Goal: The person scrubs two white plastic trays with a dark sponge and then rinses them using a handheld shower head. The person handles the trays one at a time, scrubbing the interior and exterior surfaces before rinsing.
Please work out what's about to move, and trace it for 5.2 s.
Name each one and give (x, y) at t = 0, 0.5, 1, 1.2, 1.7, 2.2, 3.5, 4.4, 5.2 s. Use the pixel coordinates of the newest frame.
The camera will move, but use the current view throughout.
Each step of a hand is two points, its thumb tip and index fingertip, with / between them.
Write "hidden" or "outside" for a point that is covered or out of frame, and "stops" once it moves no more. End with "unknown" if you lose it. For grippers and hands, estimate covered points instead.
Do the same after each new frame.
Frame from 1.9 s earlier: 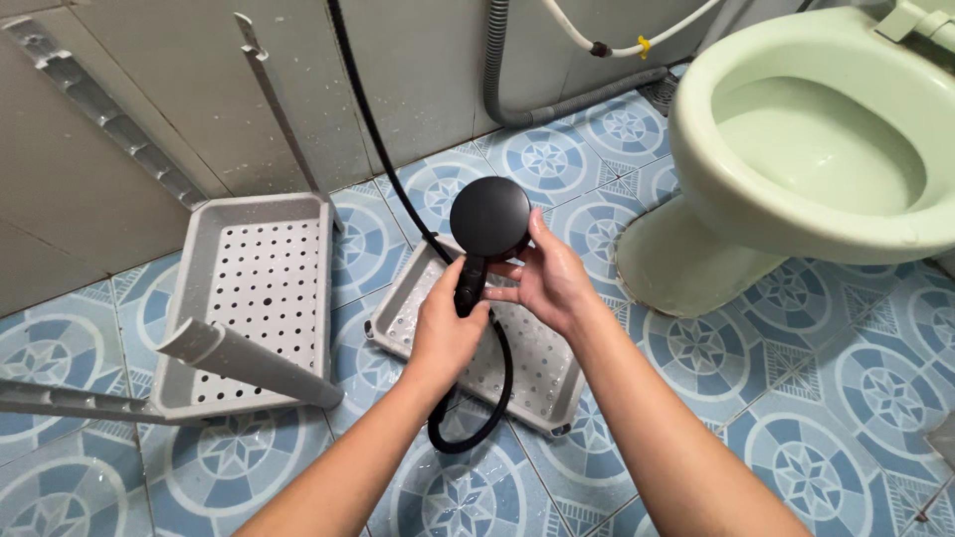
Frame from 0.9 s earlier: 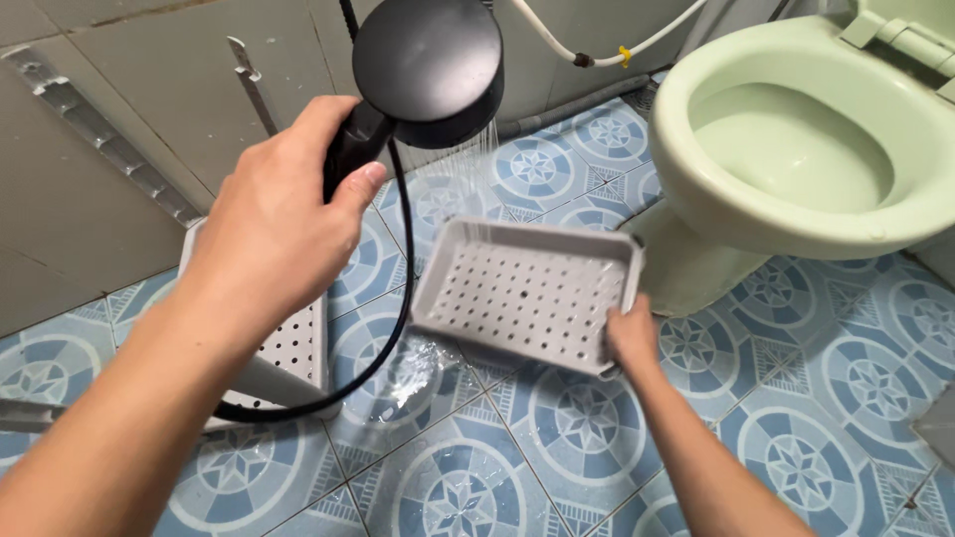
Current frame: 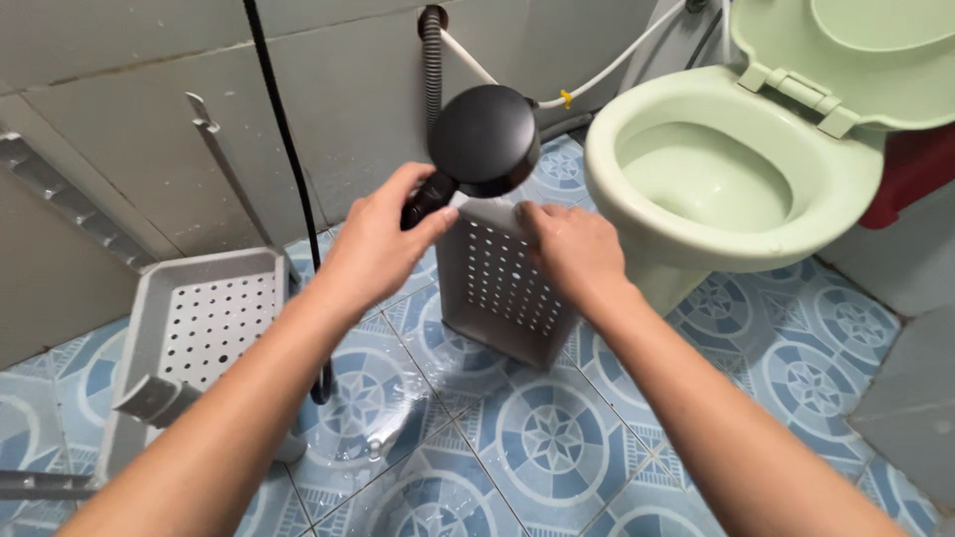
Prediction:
black handheld shower head: (463, 164) (447, 171) (435, 171) (453, 181) (454, 184) (371, 160) (370, 176) (369, 171) (418, 213)
white perforated plastic tray: (510, 280) (492, 275) (476, 269) (465, 271) (458, 276) (459, 267) (474, 281) (461, 288) (467, 319)
left hand: (450, 213)/(432, 177) (433, 210)/(414, 186) (412, 228)/(404, 197) (433, 230)/(415, 201) (437, 231)/(428, 203) (358, 204)/(345, 177) (353, 215)/(336, 188) (365, 213)/(344, 186) (406, 254)/(393, 222)
right hand: (532, 251)/(526, 215) (532, 264)/(523, 215) (524, 268)/(530, 221) (507, 266)/(514, 226) (504, 262)/(506, 224) (519, 250)/(522, 217) (535, 267)/(547, 241) (546, 338)/(564, 314) (541, 357)/(553, 342)

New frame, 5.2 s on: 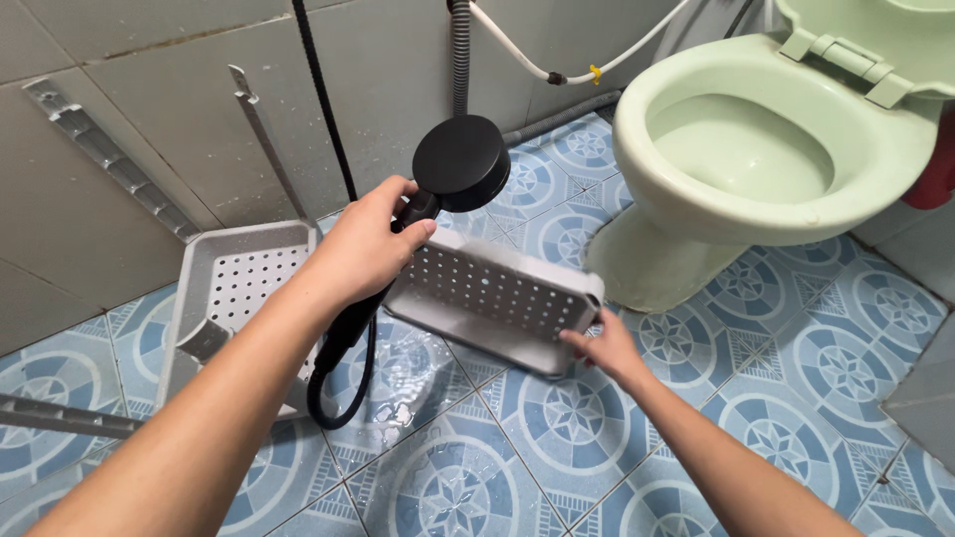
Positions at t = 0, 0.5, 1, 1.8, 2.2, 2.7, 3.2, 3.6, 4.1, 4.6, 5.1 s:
black handheld shower head: (442, 185) (499, 221) (540, 251) (438, 204) (486, 218) (455, 217) (383, 197) (457, 208) (403, 203) (392, 179) (392, 158)
white perforated plastic tray: (489, 297) (490, 285) (487, 273) (482, 282) (490, 279) (489, 278) (495, 276) (495, 280) (505, 282) (510, 289) (504, 248)
left hand: (430, 226)/(417, 194) (487, 258)/(473, 228) (523, 291)/(515, 257) (434, 242)/(415, 214) (480, 257)/(462, 229) (449, 255)/(432, 229) (383, 232)/(362, 210) (447, 247)/(431, 221) (400, 239)/(380, 212) (393, 216)/(367, 191) (401, 202)/(378, 184)
right hand: (563, 335)/(576, 321) (559, 330)/(568, 321) (570, 313)/(576, 299) (557, 299)/(569, 281) (565, 303)/(577, 280) (569, 303)/(580, 280) (585, 305)/(583, 274) (574, 307)/(576, 275) (576, 314)/(586, 275) (574, 306)/(588, 285) (579, 309)/(592, 294)

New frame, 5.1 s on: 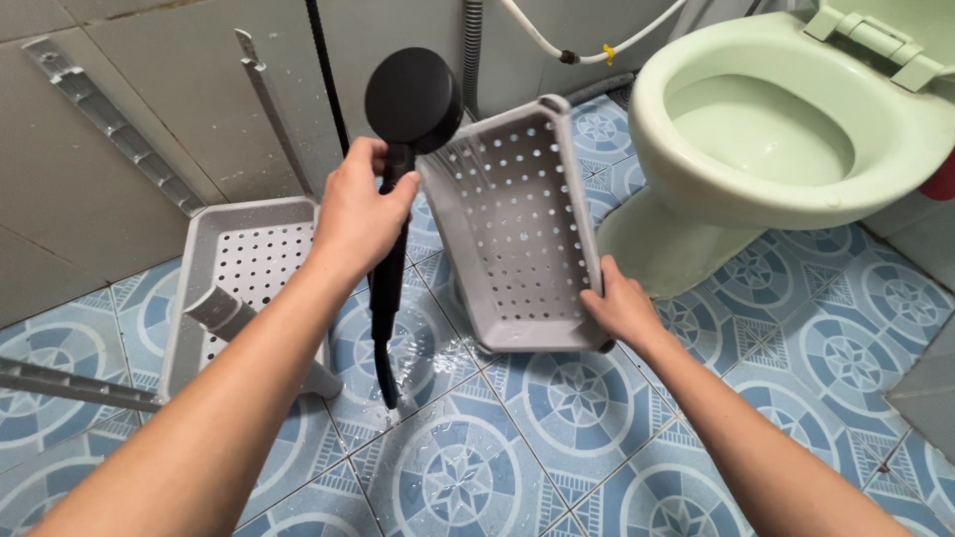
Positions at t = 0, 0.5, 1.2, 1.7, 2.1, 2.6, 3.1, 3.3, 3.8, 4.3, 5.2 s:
black handheld shower head: (407, 130) (449, 141) (484, 213) (487, 209) (510, 231) (502, 272) (449, 205) (454, 179) (474, 241) (447, 146) (488, 142)
white perforated plastic tray: (515, 230) (528, 238) (504, 296) (501, 297) (518, 279) (536, 252) (518, 266) (516, 270) (539, 250) (552, 259) (541, 259)
left hand: (415, 175)/(392, 156) (458, 193)/(428, 168) (485, 256)/(462, 231) (493, 249)/(467, 224) (506, 271)/(489, 247) (491, 308)/(476, 278) (447, 243)/(429, 219) (452, 223)/(435, 198) (465, 274)/(453, 250) (442, 192)/(429, 166) (471, 183)/(455, 148)
right hand: (588, 293)/(601, 279) (580, 306)/(580, 285) (562, 345)/(555, 334) (554, 343)/(546, 337) (563, 330)/(558, 327) (572, 318)/(563, 306) (568, 330)/(564, 312) (568, 330)/(565, 315) (574, 330)/(576, 313) (572, 348)/(577, 337) (583, 280)/(597, 278)

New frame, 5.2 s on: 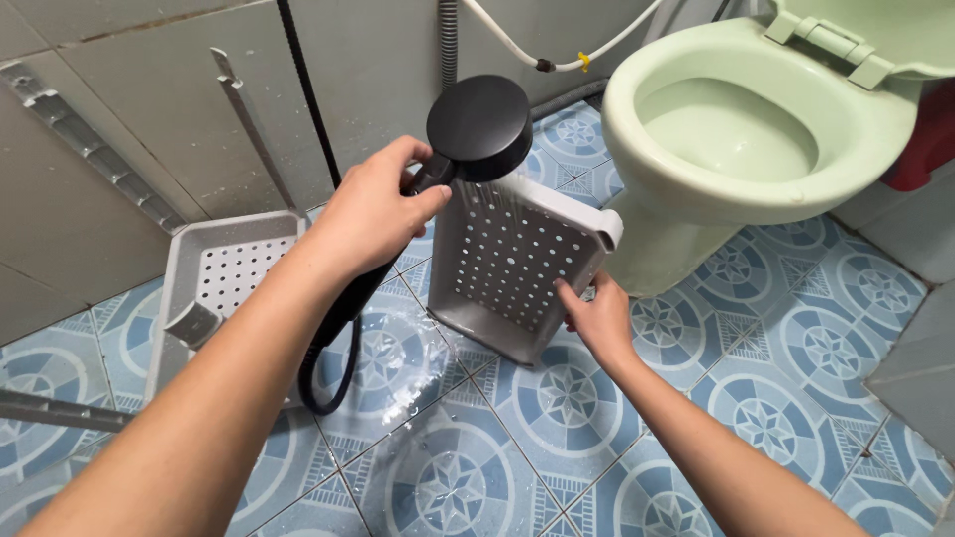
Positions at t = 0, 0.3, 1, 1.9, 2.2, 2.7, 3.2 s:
black handheld shower head: (458, 152) (424, 131) (443, 115) (436, 112) (453, 134) (470, 151) (467, 141)
white perforated plastic tray: (518, 264) (521, 255) (519, 223) (537, 224) (586, 232) (589, 236) (580, 253)
left hand: (443, 192)/(427, 159) (411, 171)/(395, 141) (429, 173)/(434, 133) (444, 173)/(429, 137) (459, 194)/(446, 158) (470, 207)/(457, 168) (472, 202)/(457, 162)
right hand: (560, 282)/(573, 280) (556, 280)/(572, 276) (551, 255)/(568, 257) (576, 253)/(583, 261) (618, 275)/(624, 283) (615, 277)/(621, 286) (622, 291)/(629, 291)

